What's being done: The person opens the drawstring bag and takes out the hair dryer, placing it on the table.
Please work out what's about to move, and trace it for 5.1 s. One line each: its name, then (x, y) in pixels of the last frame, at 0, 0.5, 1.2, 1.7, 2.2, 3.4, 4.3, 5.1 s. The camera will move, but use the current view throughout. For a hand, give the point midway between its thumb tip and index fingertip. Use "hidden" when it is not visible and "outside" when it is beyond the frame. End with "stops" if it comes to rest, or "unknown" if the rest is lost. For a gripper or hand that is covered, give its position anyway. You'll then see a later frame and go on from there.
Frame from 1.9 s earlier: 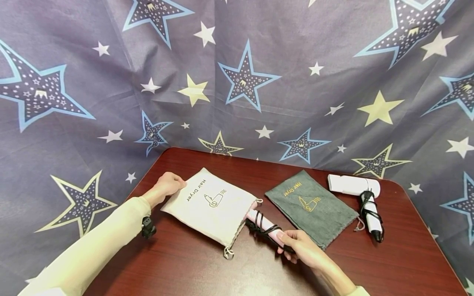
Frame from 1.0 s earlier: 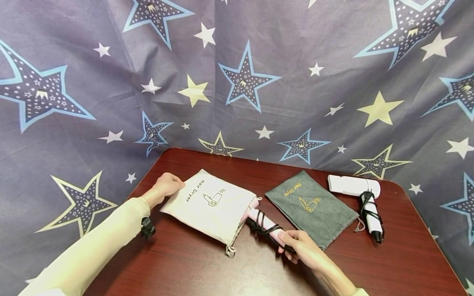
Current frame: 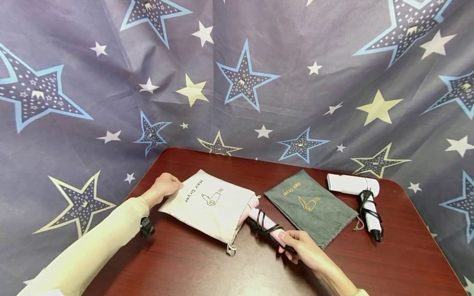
cream drawstring bag: (209, 205) (209, 205) (208, 204) (208, 204) (207, 203) (203, 203) (202, 202) (199, 199)
pink hair dryer with black cord: (257, 215) (257, 214) (259, 214) (259, 214) (261, 213) (267, 212) (270, 211) (272, 210)
left hand: (177, 187) (176, 187) (176, 188) (175, 188) (173, 188) (172, 186) (172, 185) (173, 174)
right hand: (271, 236) (271, 236) (272, 235) (273, 234) (274, 234) (279, 234) (283, 234) (284, 232)

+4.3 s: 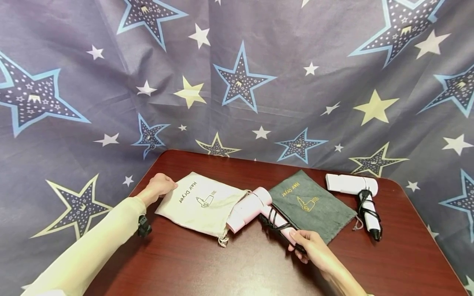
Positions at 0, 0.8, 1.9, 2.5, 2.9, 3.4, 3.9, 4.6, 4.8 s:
pink hair dryer with black cord: (269, 212) (271, 211) (270, 208) (267, 205) (264, 200) (263, 195) (260, 192) (254, 192) (254, 191)
left hand: (171, 187) (171, 176) (194, 203) (194, 204) (192, 206) (190, 207) (188, 208) stops
right hand: (282, 235) (283, 232) (283, 232) (278, 227) (273, 222) (269, 216) (262, 213) (251, 210) (250, 208)

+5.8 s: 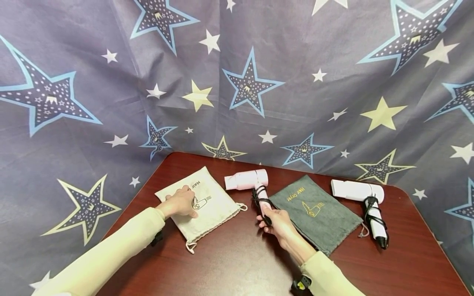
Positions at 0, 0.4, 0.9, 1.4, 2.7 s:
right hand: (256, 208) (253, 211) (249, 216) (253, 217) (257, 222)

